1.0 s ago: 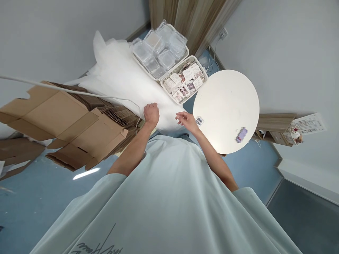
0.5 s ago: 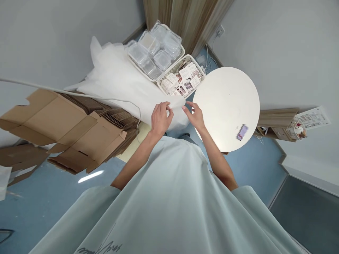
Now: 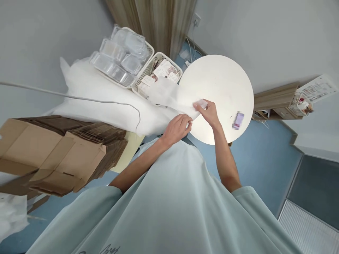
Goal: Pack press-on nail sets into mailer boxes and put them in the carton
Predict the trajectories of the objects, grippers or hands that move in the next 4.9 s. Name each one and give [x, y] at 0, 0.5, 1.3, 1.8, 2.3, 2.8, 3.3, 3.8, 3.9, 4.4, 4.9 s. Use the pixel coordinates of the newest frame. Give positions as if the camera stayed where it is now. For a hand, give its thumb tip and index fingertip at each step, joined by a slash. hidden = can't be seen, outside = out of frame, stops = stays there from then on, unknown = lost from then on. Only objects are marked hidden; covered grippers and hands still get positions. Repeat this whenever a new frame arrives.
white foam wrap sheet: [172, 97] [222, 103] [220, 99] [214, 102] [212, 104] [211, 106] [211, 108] [213, 108] [215, 108] [210, 103] [207, 104]
press-on nail set in clear case: [187, 116] [187, 116] [187, 116] [187, 116] [187, 116] [187, 119] [200, 122] [203, 124] [203, 124] [201, 123] [200, 124]
left hand: [189, 122]/[191, 123] [211, 110]/[204, 105] [208, 107]/[207, 109] [199, 121]/[197, 119] [196, 118]/[196, 115] [183, 124]/[187, 117] [197, 126]/[200, 119] [199, 128]/[203, 122] [200, 128]/[203, 121] [199, 120]/[197, 122] [195, 122]/[195, 123]
right hand: [193, 102]/[196, 108] [237, 109]/[229, 111] [222, 119]/[220, 124] [217, 117]/[217, 121] [213, 127]/[214, 126] [214, 128]/[215, 128] [213, 132]/[214, 133] [214, 131]/[213, 133] [213, 130]/[211, 132] [198, 126]/[197, 128] [203, 126]/[202, 128]

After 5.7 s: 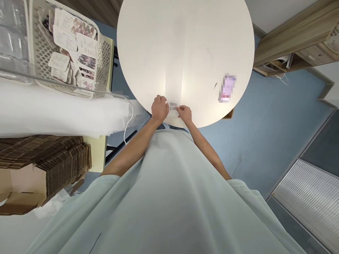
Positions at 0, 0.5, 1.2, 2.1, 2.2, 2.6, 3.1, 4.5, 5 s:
white foam wrap sheet: [174, 76] [176, 81] [173, 87] [174, 85] [174, 84] [175, 83] [174, 91] [173, 87] [171, 98]
left hand: [169, 104]/[168, 100] [173, 117]/[177, 106] [171, 113]/[175, 106] [168, 100]/[166, 99] [169, 100]/[167, 100] [172, 98]/[173, 89] [171, 110]/[174, 97] [169, 97]/[172, 88] [165, 117]/[169, 103]
right hand: [175, 106]/[177, 109] [174, 106]/[179, 112] [181, 112]/[176, 106] [178, 99]/[178, 98] [178, 99]/[179, 99] [178, 98]/[176, 93] [176, 110]/[173, 101] [175, 97]/[172, 87] [174, 116]/[172, 106]

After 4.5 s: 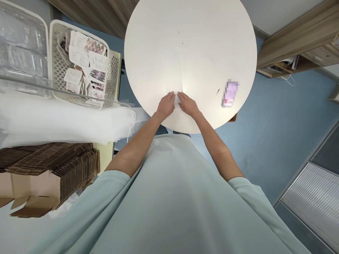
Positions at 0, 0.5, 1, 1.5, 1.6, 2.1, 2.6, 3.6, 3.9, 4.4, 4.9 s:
white foam wrap sheet: [176, 94] [175, 105] [175, 99] [177, 97] [177, 96] [174, 110] [174, 103] [162, 104] [154, 101] [151, 102] [151, 102]
left hand: [173, 104]/[176, 94] [170, 123]/[173, 109] [171, 107]/[169, 109] [174, 102]/[174, 93] [174, 102]/[176, 94] [171, 124]/[173, 113] [170, 107]/[168, 110] [156, 108]/[154, 103] [147, 106]/[147, 103] [145, 117]/[149, 112] [145, 128]/[147, 121]
right hand: [179, 103]/[176, 94] [178, 121]/[176, 112] [180, 106]/[180, 108] [179, 100]/[179, 95] [178, 102]/[176, 97] [176, 123]/[175, 115] [178, 103]/[180, 102] [162, 108]/[163, 110] [154, 106]/[154, 107] [161, 111]/[161, 110] [159, 118]/[160, 115]

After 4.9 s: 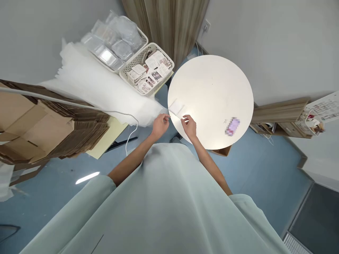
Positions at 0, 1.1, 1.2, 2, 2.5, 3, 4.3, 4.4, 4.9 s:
brown cardboard mailer box: [45, 135] [45, 135] [45, 135] [44, 132] outside [52, 81] [202, 115] stops
left hand: [166, 122]/[170, 118] [76, 134]/[75, 129] [74, 134]/[77, 129] [60, 134]/[75, 128] outside [116, 123]/[128, 114] [185, 125]/[191, 118] [184, 124]/[189, 119] [184, 121]/[187, 122]
right hand: [181, 119]/[182, 118] [80, 130]/[84, 124] [78, 129]/[83, 123] [100, 130]/[97, 124] [43, 113]/[57, 104] [127, 102]/[138, 85] [213, 123]/[215, 120] [210, 118]/[215, 114] [197, 125]/[209, 114]

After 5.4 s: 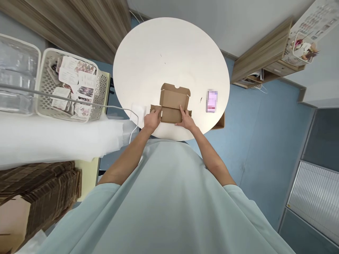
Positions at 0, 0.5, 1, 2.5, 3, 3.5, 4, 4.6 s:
white foam wrap sheet: [138, 111] [138, 111] [138, 111] [138, 111] [138, 111] [138, 111] [136, 113] [145, 107]
left hand: [160, 117]/[160, 109] [155, 114]/[153, 108] [165, 117]/[161, 113] unknown
right hand: [175, 125]/[179, 104] [174, 123]/[180, 103] [175, 125]/[179, 104] [190, 117]/[191, 120] [182, 116]/[183, 117] [186, 118]/[185, 119] [191, 114]/[193, 117] [182, 114]/[184, 118]

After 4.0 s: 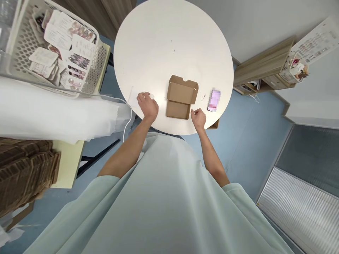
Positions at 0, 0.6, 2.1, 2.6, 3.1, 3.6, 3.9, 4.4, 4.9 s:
white foam wrap sheet: [136, 98] [147, 94] [179, 109] [180, 108] [180, 108] [180, 108] hidden hidden hidden
brown cardboard mailer box: [180, 99] [180, 99] [179, 98] [179, 98] [181, 97] [181, 104] [181, 106] [180, 107] [179, 109]
left hand: [154, 101]/[151, 93] [148, 97]/[143, 88] [172, 111]/[171, 107] [171, 99]/[163, 89] [175, 87]/[165, 73] [172, 106]/[170, 92] [170, 113]/[169, 99] [166, 115]/[169, 109] [165, 116]/[168, 112]
right hand: [192, 110]/[194, 113] [184, 109]/[185, 112] [184, 111]/[181, 114] [195, 100]/[195, 99] [193, 89]/[199, 85] [190, 109]/[194, 99] [189, 116]/[193, 106] [189, 121]/[187, 114] [188, 120]/[186, 115]

